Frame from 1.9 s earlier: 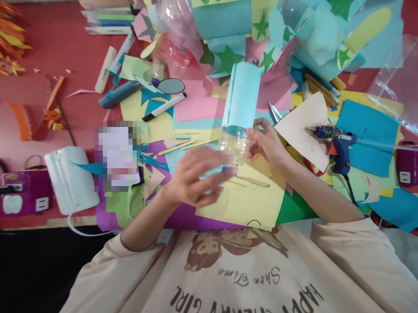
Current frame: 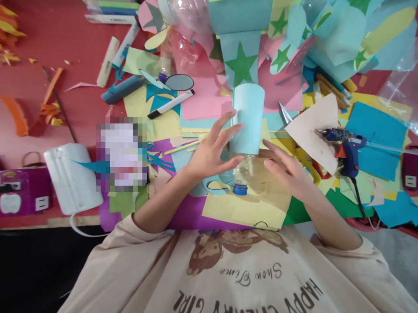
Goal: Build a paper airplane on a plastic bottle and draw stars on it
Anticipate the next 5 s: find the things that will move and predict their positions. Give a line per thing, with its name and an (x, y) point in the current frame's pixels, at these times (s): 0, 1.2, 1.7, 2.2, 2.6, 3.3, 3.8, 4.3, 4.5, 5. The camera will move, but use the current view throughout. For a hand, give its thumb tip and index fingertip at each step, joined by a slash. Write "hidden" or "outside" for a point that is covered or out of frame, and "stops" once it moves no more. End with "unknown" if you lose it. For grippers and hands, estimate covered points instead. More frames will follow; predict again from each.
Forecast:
dark blue hot glue gun: (346, 144) (344, 140) (358, 142) (338, 155) (343, 161) (345, 153) (398, 144) (377, 133) (361, 126) (307, 97)
pale pink paper piece: (315, 129) (315, 129) (317, 128) (295, 143) (293, 151) (300, 146) (346, 137) (320, 139) (317, 160) (317, 160)
left hand: (245, 162)/(244, 127) (244, 161)/(253, 134) (245, 160)/(252, 134) (245, 161)/(253, 134) (245, 162)/(252, 134) (245, 161)/(253, 134) (245, 162)/(253, 135) (245, 164)/(254, 136) (248, 168)/(257, 140) (249, 168)/(257, 140)
right hand: (265, 163)/(259, 143) (334, 152)/(341, 145) (335, 155)/(348, 150) (330, 165)/(335, 161) (339, 166)/(344, 164) (336, 158)/(342, 148) (396, 155)/(394, 147) (365, 146)/(363, 139) (342, 140)/(341, 142) (287, 114)/(290, 123)

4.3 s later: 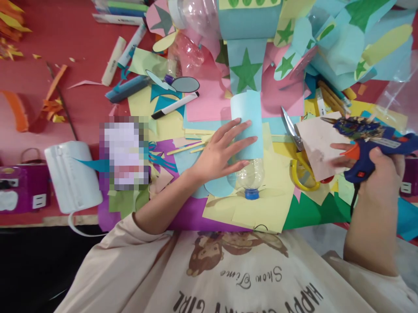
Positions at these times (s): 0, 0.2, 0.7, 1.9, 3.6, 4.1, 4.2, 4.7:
dark blue hot glue gun: (376, 141) (361, 133) (311, 106) (314, 109) (338, 123) (382, 135) (390, 137) (343, 142)
pale pink paper piece: (321, 144) (318, 165) (318, 165) (318, 165) (316, 152) (338, 143) (342, 142) (361, 127)
right hand: (363, 152)/(362, 146) (342, 146)/(341, 148) (291, 119)/(294, 128) (297, 124)/(300, 133) (335, 131)/(329, 135) unknown

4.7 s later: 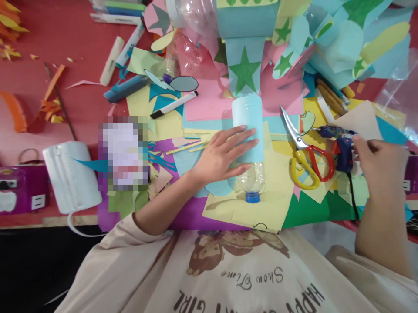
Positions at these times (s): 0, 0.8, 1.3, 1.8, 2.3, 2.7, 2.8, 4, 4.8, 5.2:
pale pink paper piece: (360, 124) (366, 132) stops
folded yellow paper tail piece: hidden (272, 154) (288, 113) (265, 101) (262, 101) (260, 97) (260, 97) (261, 96) (250, 103) (247, 106)
right hand: (355, 142)/(361, 155) (268, 153)/(270, 157) (295, 105)/(287, 106) (273, 87)/(263, 94) (267, 86)/(260, 92) (254, 118)/(254, 83) (255, 117)/(255, 90) (266, 108)/(255, 83) (258, 99)/(250, 107) (250, 105)/(248, 107)

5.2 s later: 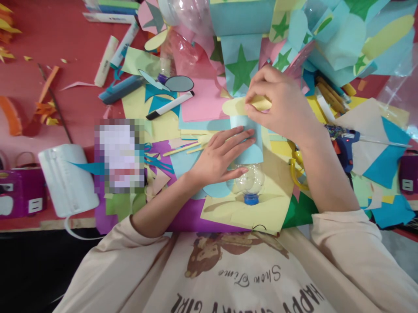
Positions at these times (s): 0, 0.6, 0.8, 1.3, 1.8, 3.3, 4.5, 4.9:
plastic bottle wrapped in light blue paper: (248, 146) (248, 148) (249, 151) (243, 164) stops
folded yellow paper tail piece: (244, 106) (248, 105) (250, 107) (243, 120) (242, 120) (244, 120) (236, 122) (235, 121)
left hand: (250, 173)/(257, 141) (249, 176)/(257, 143) (251, 178)/(258, 146) (232, 157)/(242, 127) (233, 157)/(242, 126) (242, 157)/(238, 126) (241, 156)/(238, 132) (240, 157)/(235, 131)
right hand: (247, 105)/(245, 108) (255, 126)/(265, 79) (254, 135)/(262, 97) (247, 145)/(248, 108) (245, 148)/(249, 108) (248, 145)/(242, 127) (251, 143)/(239, 119) (247, 145)/(234, 125)

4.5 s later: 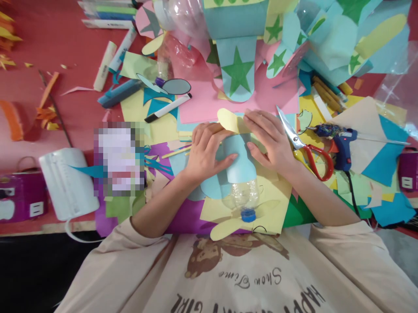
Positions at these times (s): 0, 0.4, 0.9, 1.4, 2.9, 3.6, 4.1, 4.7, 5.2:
plastic bottle wrapped in light blue paper: (240, 165) (240, 166) (241, 167) (242, 166) (242, 166) (242, 166) (242, 165) (265, 112) (226, 108)
folded yellow paper tail piece: (233, 123) (232, 122) (237, 122) (243, 121) (239, 123) (238, 123) (238, 124) (237, 58) (185, 107)
left hand: (238, 157)/(234, 133) (237, 158)/(232, 132) (238, 158)/(236, 125) (237, 157)/(234, 125) (237, 156)/(239, 131) (238, 156)/(234, 135) (239, 155)/(236, 130) (197, 123)/(206, 125) (216, 147)/(216, 147)
right hand: (248, 143)/(235, 120) (245, 146)/(231, 127) (248, 143)/(235, 124) (247, 146)/(233, 132) (246, 144)/(236, 134) (244, 145)/(237, 134) (234, 171)/(259, 161) (266, 126)/(279, 104) (226, 117)/(220, 97)

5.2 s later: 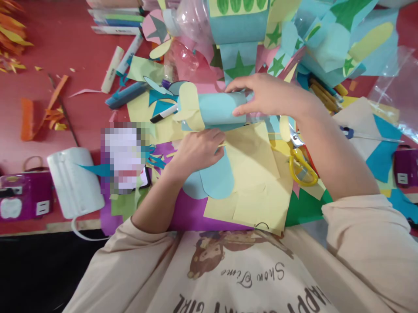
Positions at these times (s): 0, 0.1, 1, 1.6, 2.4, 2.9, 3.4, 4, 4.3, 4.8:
dark blue hot glue gun: (347, 133) (347, 133) (347, 133) (347, 133) (345, 134) (345, 134) (328, 145) (292, 167) (270, 174) (264, 176)
pale pink paper piece: (361, 130) (361, 130) (361, 130) (361, 130) (361, 130) (356, 120) (350, 125) (345, 131) stops
folded yellow paper tail piece: (190, 107) (186, 107) (185, 100) stops
light blue rounded paper wing: (217, 176) (221, 176) (254, 171) (244, 153) (238, 162) (238, 163) (239, 164) (239, 147) stops
left hand: (219, 146)/(219, 146) (220, 145)/(220, 147) (246, 161)/(250, 151) (226, 151)/(241, 146) (236, 143)/(240, 145) (240, 145)/(243, 146) (244, 147)/(246, 148) (242, 147)/(251, 139) (239, 150)/(252, 140) (239, 151)/(252, 141)
right hand: (229, 116)/(224, 98) (227, 113)/(220, 97) (241, 151)/(244, 153) (254, 146)/(256, 154) unknown

